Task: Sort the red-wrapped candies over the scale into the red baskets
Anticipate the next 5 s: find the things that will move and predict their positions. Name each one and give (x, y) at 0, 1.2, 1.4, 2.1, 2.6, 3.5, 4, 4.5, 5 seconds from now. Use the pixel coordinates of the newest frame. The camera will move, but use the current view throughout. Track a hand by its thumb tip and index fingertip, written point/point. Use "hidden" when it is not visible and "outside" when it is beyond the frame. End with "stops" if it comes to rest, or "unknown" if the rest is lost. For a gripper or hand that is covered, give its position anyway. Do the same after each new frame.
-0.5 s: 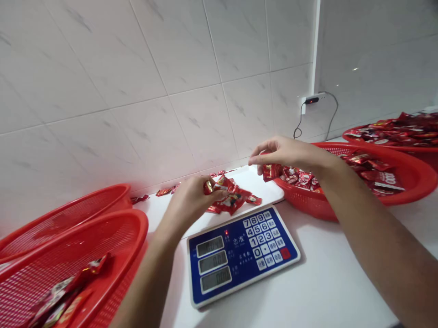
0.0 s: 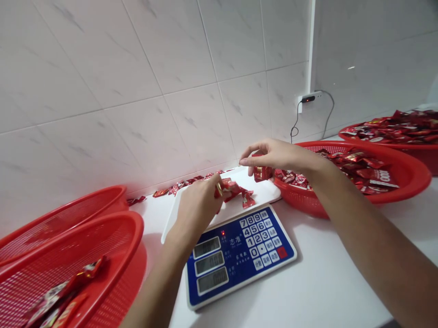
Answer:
bunch of red-wrapped candies: (262, 172) (257, 162) (258, 158) (252, 161) (248, 165) (246, 171) (250, 170) (248, 178) (251, 177)
gold and red wrapped candy: (219, 190) (193, 169) (187, 168) (135, 165) (163, 171) (239, 149) (241, 146) (239, 148) (241, 146)
dark red packet with gold lettering: hidden (200, 205) (200, 205) (200, 205) (200, 205) (200, 205) (189, 205) (210, 165) (214, 163)
left hand: (225, 191)/(219, 193) (207, 161)/(214, 161) (222, 168)/(229, 171) (168, 147)/(183, 150) (195, 150)/(208, 159) (204, 185)/(204, 181) (187, 202)/(186, 210) (207, 168)/(205, 167) (210, 168)/(208, 168)
right hand: (239, 168)/(241, 168) (238, 165)/(238, 163) (239, 161)/(239, 159) (234, 163)/(234, 161) (228, 167)/(229, 164) (225, 159)/(235, 155) (225, 153)/(232, 156) (210, 151)/(226, 155) (212, 152)/(229, 155)

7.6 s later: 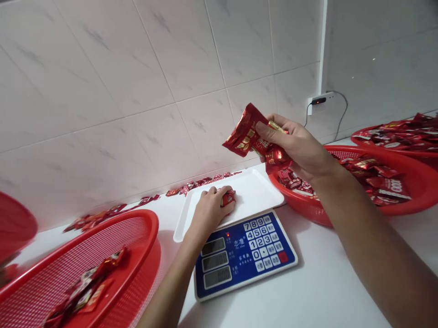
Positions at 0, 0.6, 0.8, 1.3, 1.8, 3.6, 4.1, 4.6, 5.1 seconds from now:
bunch of red-wrapped candies: (276, 156) (278, 151) (278, 150) (275, 154) (276, 157) (256, 175) (245, 187) (250, 186) (241, 182)
gold and red wrapped candy: (275, 126) (278, 123) (279, 123) (275, 129) (275, 129) (247, 152) (226, 162) hidden hidden
dark red packet with gold lettering: (246, 131) (249, 127) (250, 126) (247, 135) (245, 136) (230, 197) stops
handful of red and cream candies: (228, 198) (227, 197) (229, 198) (227, 197) (212, 184) hidden hidden hidden hidden
small red and white candy: hidden hidden hidden hidden hidden (242, 166) (224, 180) (221, 172) (215, 193)
left hand: (230, 202)/(231, 190) (230, 201)/(231, 190) (231, 202)/(232, 192) (230, 198)/(230, 190) (221, 181)/(218, 178) (210, 184)/(205, 175) (227, 184)/(221, 180) (220, 175)/(217, 196) (212, 188)/(211, 201)
right hand: (254, 122)/(259, 129) (254, 119)/(263, 127) (255, 118)/(263, 127) (249, 128)/(260, 133) (248, 127)/(259, 135) (235, 159)/(230, 162) (211, 167)/(224, 174) (214, 171)/(228, 186) (234, 175)/(237, 179)

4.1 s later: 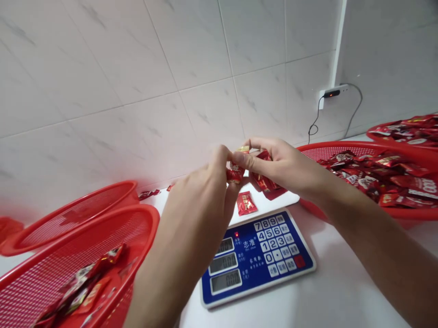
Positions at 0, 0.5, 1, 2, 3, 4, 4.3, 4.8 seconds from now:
bunch of red-wrapped candies: (266, 180) (271, 180) (259, 175) (242, 170) (241, 171) (222, 201) stops
small red and white candy: (235, 173) (233, 164) (221, 188) (221, 193) stops
left hand: (243, 177)/(235, 172) (236, 166)/(231, 190) (219, 183)/(218, 197) (239, 177)/(243, 181) (235, 167)/(235, 177) (212, 195)/(206, 199) (201, 172)/(198, 180) (204, 176)/(202, 182)
right hand: (228, 154)/(240, 165) (233, 159)/(246, 178) (246, 168)/(248, 173) (235, 171)/(238, 172) (235, 173)/(238, 170) (322, 187)/(306, 174) (336, 202)/(306, 188) (328, 192)/(305, 185)

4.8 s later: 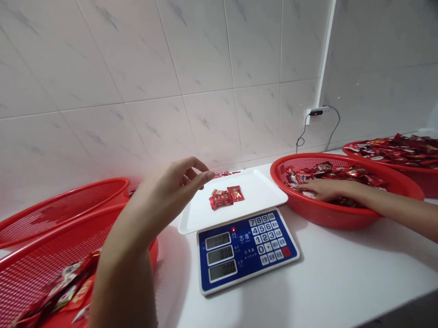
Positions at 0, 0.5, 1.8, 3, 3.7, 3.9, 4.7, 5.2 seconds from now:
few red candies with white print: hidden (307, 162) (247, 171) hidden hidden hidden hidden hidden
red packet with yellow, black and white picture: hidden hidden hidden hidden (250, 169) (234, 167) (252, 189) (252, 189)
left hand: (216, 174)/(210, 180) (223, 175)/(217, 182) (225, 165)/(226, 162) (221, 161)/(219, 165) (250, 164)/(245, 169) (235, 166)/(229, 174) (208, 152)/(204, 165) (221, 156)/(216, 169)
right hand: (311, 195)/(292, 189) (303, 159)/(300, 158) (235, 157)/(240, 174) (332, 178)/(332, 185) (262, 151)/(252, 152) (236, 162)/(234, 164) (255, 162)/(254, 150) (265, 164)/(261, 157)

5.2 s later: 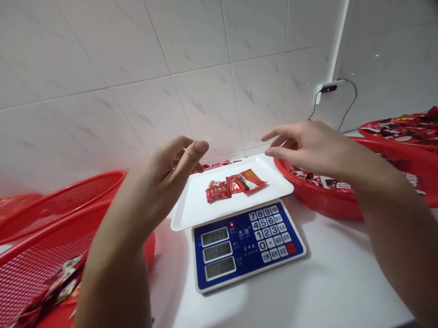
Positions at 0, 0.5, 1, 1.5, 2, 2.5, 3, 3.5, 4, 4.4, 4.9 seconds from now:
dark red packet with flower pattern: hidden hidden hidden hidden hidden hidden (309, 116) (198, 147) (207, 158) hidden hidden
oblong red candy with gold characters: hidden hidden hidden hidden hidden hidden (348, 89) (254, 133) (274, 132) (229, 147) (233, 162)
shiny red candy packet: hidden hidden hidden hidden hidden hidden hidden (259, 161) (276, 158) (269, 170) (277, 181)
left hand: (205, 144)/(206, 160) (204, 144)/(203, 160) (198, 145)/(196, 159) (200, 150)/(198, 162) (203, 155)/(198, 164) (209, 156)/(204, 169) (228, 146)/(224, 154) (210, 147)/(202, 143) (211, 156)/(208, 155) (223, 151)/(232, 154) (226, 155)/(226, 166)
right hand: (266, 152)/(261, 144) (315, 134)/(308, 134) (379, 171)/(358, 171) (357, 181)/(337, 169) (340, 163)/(337, 161) (344, 150)/(361, 153) (302, 96)/(319, 110) (220, 131)/(245, 151) (241, 131)/(252, 143) (237, 127)/(228, 167) (234, 169)/(236, 178)

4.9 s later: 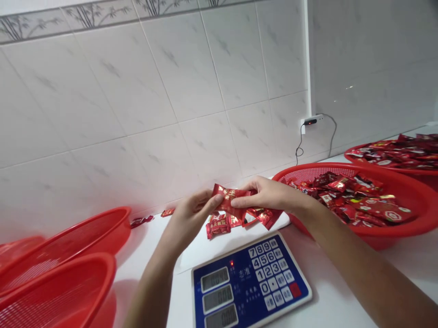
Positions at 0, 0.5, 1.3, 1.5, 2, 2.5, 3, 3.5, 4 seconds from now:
oblong red candy with gold characters: (230, 199) (223, 201) (225, 197) (224, 197) (221, 195) (218, 211) stops
shiny red candy packet: (268, 216) (270, 212) (256, 210) (253, 208) (247, 194) (240, 186) (227, 194) (224, 197) (222, 199)
left hand: (223, 194)/(224, 202) (224, 208)/(225, 202) (230, 206)/(229, 211) (228, 204)/(226, 211) (220, 196)/(216, 197) (211, 207)/(204, 202) (221, 198)/(223, 195) (218, 197)/(223, 195) (216, 199)/(216, 210)
right hand: (230, 207)/(233, 213) (239, 203)/(237, 206) (234, 202)/(227, 200) (232, 202)/(227, 199) (231, 198)/(233, 202) (237, 181)/(237, 172) (227, 183)/(221, 181) (226, 187)/(222, 194) (223, 196)/(224, 203)

